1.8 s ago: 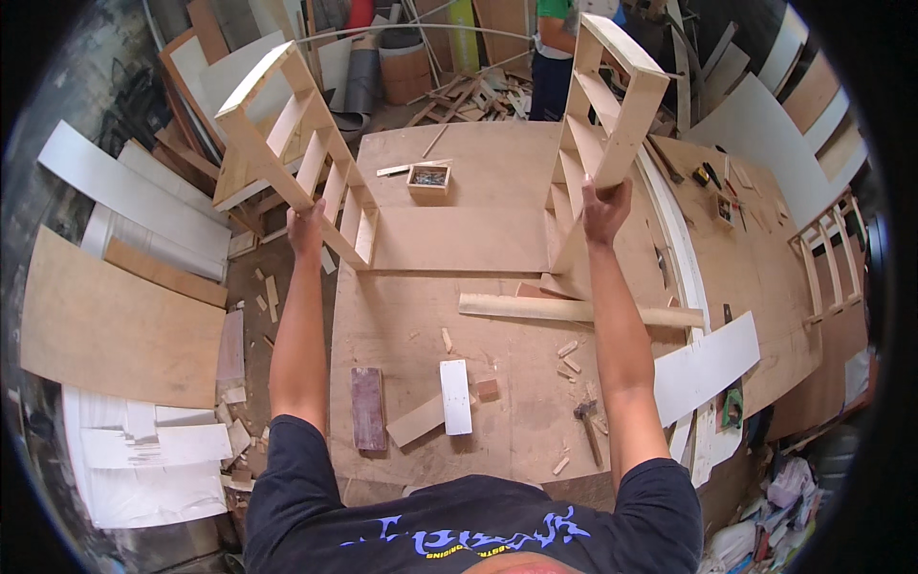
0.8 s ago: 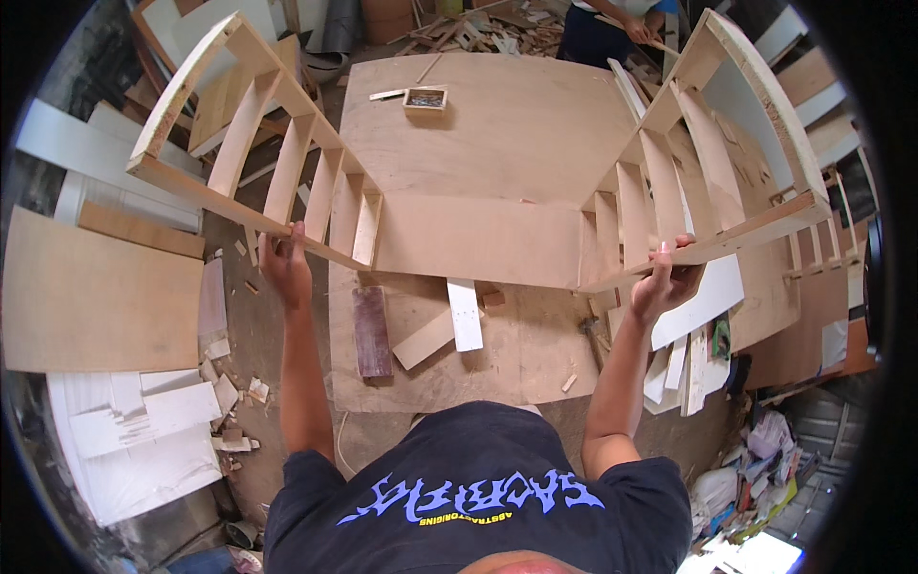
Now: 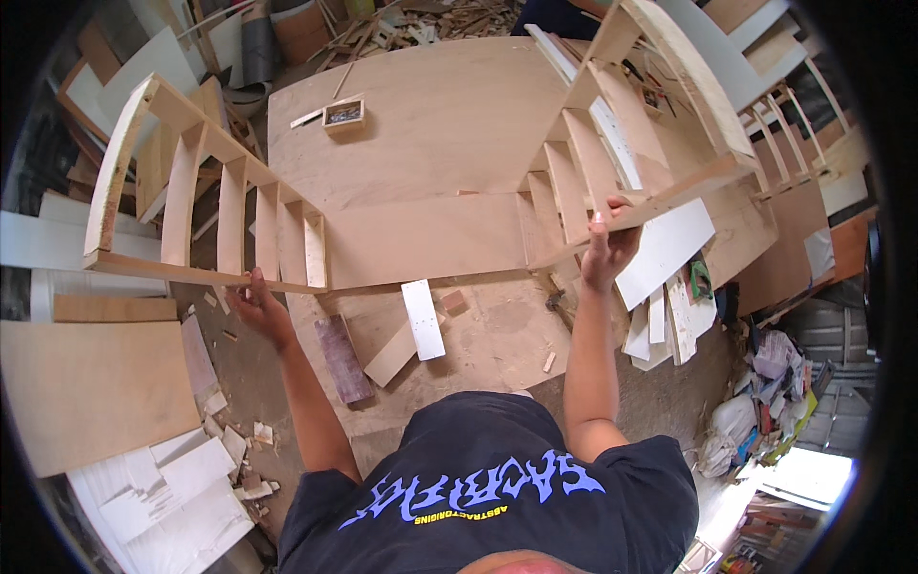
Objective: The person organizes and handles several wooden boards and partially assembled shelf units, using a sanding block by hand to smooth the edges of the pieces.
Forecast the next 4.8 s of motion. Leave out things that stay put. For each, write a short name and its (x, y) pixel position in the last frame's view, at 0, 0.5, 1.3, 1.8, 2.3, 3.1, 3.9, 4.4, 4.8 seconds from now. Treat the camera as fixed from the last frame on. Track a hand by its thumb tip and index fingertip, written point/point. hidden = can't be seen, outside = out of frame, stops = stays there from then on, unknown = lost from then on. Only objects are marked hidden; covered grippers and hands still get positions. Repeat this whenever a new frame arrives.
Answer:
U-shaped wooden shelf unit: (425, 240) (422, 265) (423, 259) (423, 259) (423, 259) (423, 259) (423, 259) (425, 259) (435, 261)
small white rectangular block: (423, 319) (423, 319) (423, 319) (424, 318) (461, 340) (492, 334) (503, 337) stops
purple sanding block: (344, 360) (344, 360) (344, 360) (344, 360) (343, 368) (359, 380) (357, 393) stops
left hand: (255, 271)/(244, 273) (256, 305)/(240, 306) (347, 355)/(318, 340) (393, 391)/(373, 375) (379, 398)/(344, 390) (385, 402)/(350, 386) (366, 339)/(333, 330) (274, 306)/(257, 303) (263, 304)/(254, 304)
right hand: (596, 218)/(615, 210) (596, 227)/(618, 213) (527, 319)/(553, 295) (418, 351)/(428, 313) (491, 358)/(476, 333) (490, 343)/(489, 313) (540, 305)/(566, 286) (572, 247)/(593, 230) (566, 253)/(595, 229)

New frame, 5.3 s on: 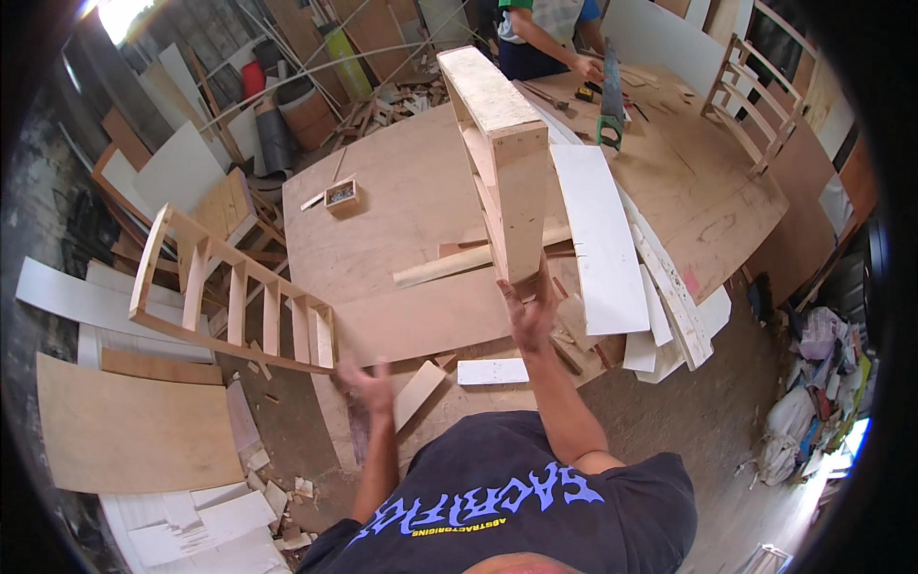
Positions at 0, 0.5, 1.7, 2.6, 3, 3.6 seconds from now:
U-shaped wooden shelf unit: (423, 316) (412, 322) (411, 331) (415, 320) stops
long narrow wooden plank: (480, 255) (480, 255) (480, 255) (480, 255) (480, 255) (509, 247)
left hand: (376, 359)/(346, 353) (519, 311)/(489, 269) (523, 315)/(509, 297) (519, 272)/(491, 236) (506, 308)/(494, 281) (541, 338)/(535, 331)
right hand: (500, 281)/(540, 245) (504, 289)/(537, 248) (552, 353)/(552, 339) (561, 358)/(560, 337) (561, 362)/(566, 342) (552, 271)/(550, 255)

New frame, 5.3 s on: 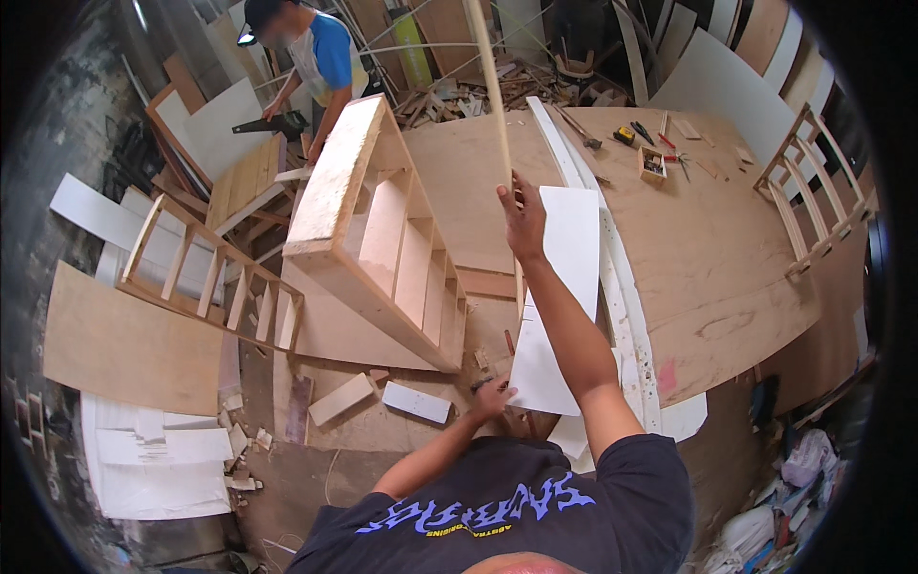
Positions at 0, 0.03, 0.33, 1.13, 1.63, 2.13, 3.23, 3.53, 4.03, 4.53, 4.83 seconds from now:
long narrow wooden plank: (501, 122) (504, 122) (523, 172) (303, 496) (338, 546) (309, 502) (347, 433) (327, 428) (303, 380) (267, 353) (280, 338)
left hand: (515, 388)/(517, 373) (513, 388)/(516, 374) (483, 394)/(486, 386) (357, 442)/(359, 421) (326, 486)/(318, 473) (308, 434)/(288, 417) (315, 425)/(312, 413) (314, 402)/(314, 392) (313, 362)/(322, 353) (243, 331)/(251, 329) (243, 320)/(236, 319)
right hand: (500, 189)/(510, 173) (504, 193)/(514, 175) (563, 306)/(573, 278) (446, 482)/(445, 452) (500, 500)/(493, 478) (508, 485)/(519, 459) (472, 421)/(475, 418) (505, 432)/(505, 428) (484, 411)/(486, 407) (403, 373)/(409, 372) (378, 342)/(382, 349)

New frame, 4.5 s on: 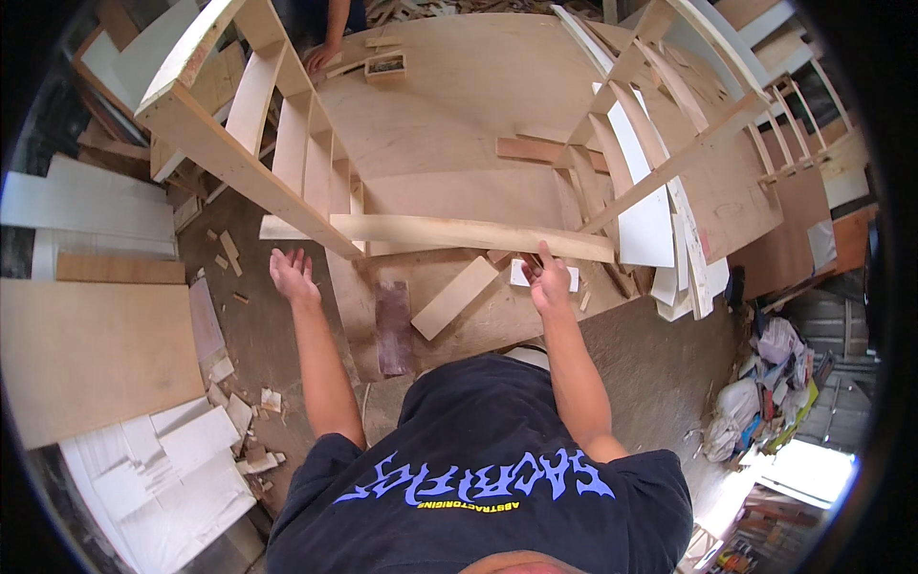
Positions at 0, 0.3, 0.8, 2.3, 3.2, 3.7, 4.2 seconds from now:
long narrow wooden plank: (445, 231) (419, 219) (459, 209) (490, 205) (581, 185) (609, 197) (643, 235)
left hand: (274, 252)/(278, 250) (260, 242)/(243, 247) (282, 238)/(277, 231) (307, 232)/(305, 224) (382, 299)/(371, 290) (499, 261)/(498, 249) (548, 290)/(549, 280)
right hand: (545, 242)/(539, 243) (507, 214)/(504, 223) (553, 206)/(547, 210) (623, 212)/(627, 214) (676, 226)/(673, 226) (697, 268)/(695, 267) (724, 302)/(719, 299)

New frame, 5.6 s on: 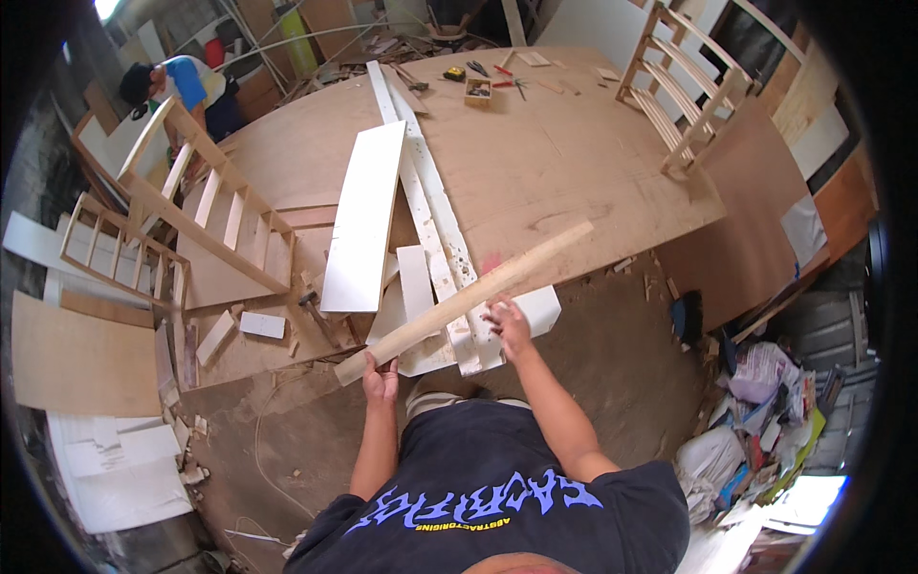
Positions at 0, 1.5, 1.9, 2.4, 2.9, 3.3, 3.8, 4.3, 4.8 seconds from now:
left hand: (364, 351)/(374, 343) (247, 408)/(249, 402) (233, 387)/(235, 383) (216, 369)/(212, 361) (235, 357)/(236, 342) (263, 340)/(266, 326) (267, 331)/(268, 325) (285, 332)/(279, 315) (301, 344)/(303, 331)
right hand: (495, 307)/(498, 296) (287, 374)/(287, 369) (259, 361)/(261, 351) (238, 346)/(237, 322) (251, 359)/(258, 344) (284, 355)/(299, 347) (296, 327)/(308, 319) (358, 322)/(368, 310) (382, 345)/(413, 343)

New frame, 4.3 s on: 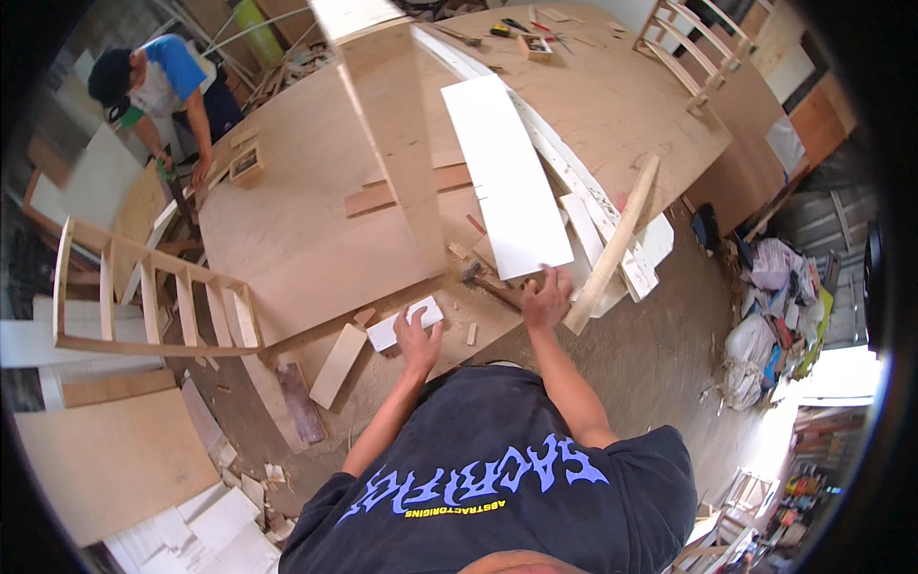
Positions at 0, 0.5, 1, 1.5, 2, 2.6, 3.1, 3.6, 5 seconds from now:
long narrow wooden plank: (620, 244) (620, 226) (623, 169) (284, 214) (334, 297) (336, 323) (309, 314) (299, 288) (316, 284)
left hand: (440, 325)/(423, 308) (469, 331)/(463, 316) (453, 338)/(454, 326) (349, 357)/(355, 341) (313, 340)/(322, 325) (312, 331)/(314, 327) (254, 335)/(256, 334) (249, 325)/(252, 324) (318, 341)/(324, 339)
right hand: (537, 284)/(550, 268) (562, 300)/(595, 289) (531, 311)/(576, 289) (410, 382)/(420, 341) (466, 402)/(456, 362) (488, 327)/(481, 299) (438, 296)/(433, 289) (392, 266)/(386, 258) (380, 273)/(381, 277)

